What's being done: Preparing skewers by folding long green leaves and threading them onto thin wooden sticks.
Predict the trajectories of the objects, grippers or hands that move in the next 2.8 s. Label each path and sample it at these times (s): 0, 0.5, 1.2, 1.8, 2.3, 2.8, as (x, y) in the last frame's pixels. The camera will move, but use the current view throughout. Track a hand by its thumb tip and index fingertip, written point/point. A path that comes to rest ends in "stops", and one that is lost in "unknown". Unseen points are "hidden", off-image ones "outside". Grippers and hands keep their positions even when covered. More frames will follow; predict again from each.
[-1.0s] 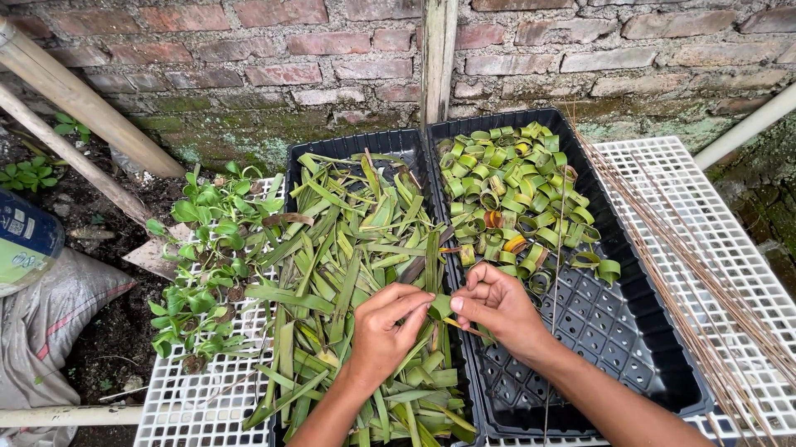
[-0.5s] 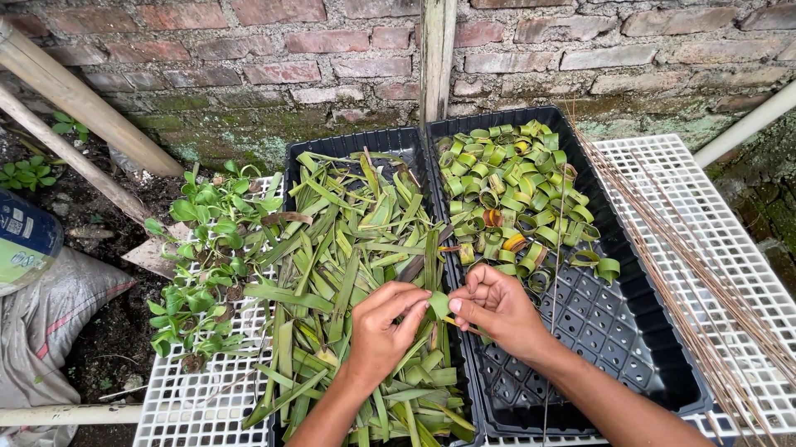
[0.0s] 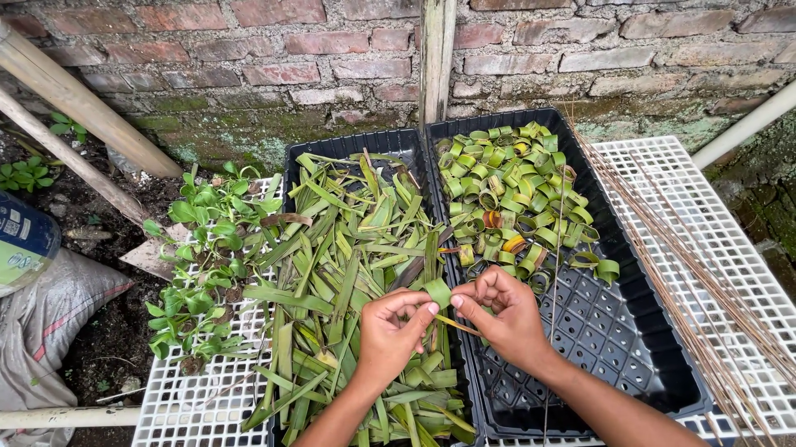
rolled green leaf strip: (438, 293) (431, 289) (431, 293) (421, 288) (410, 288) (411, 289)
thin wooden stick: (553, 296) (553, 296) (553, 296) (537, 309) (532, 324) (537, 331)
left hand: (434, 307)/(436, 302) (437, 306)/(439, 296) (428, 308)/(435, 295) (424, 305)/(426, 289) (415, 303)/(419, 292) (418, 305)/(417, 290)
right hand: (456, 302)/(477, 304) (452, 302)/(475, 308) (553, 423)/(547, 420) (482, 325)/(467, 322) (440, 305)/(433, 304) (440, 305)/(437, 300)

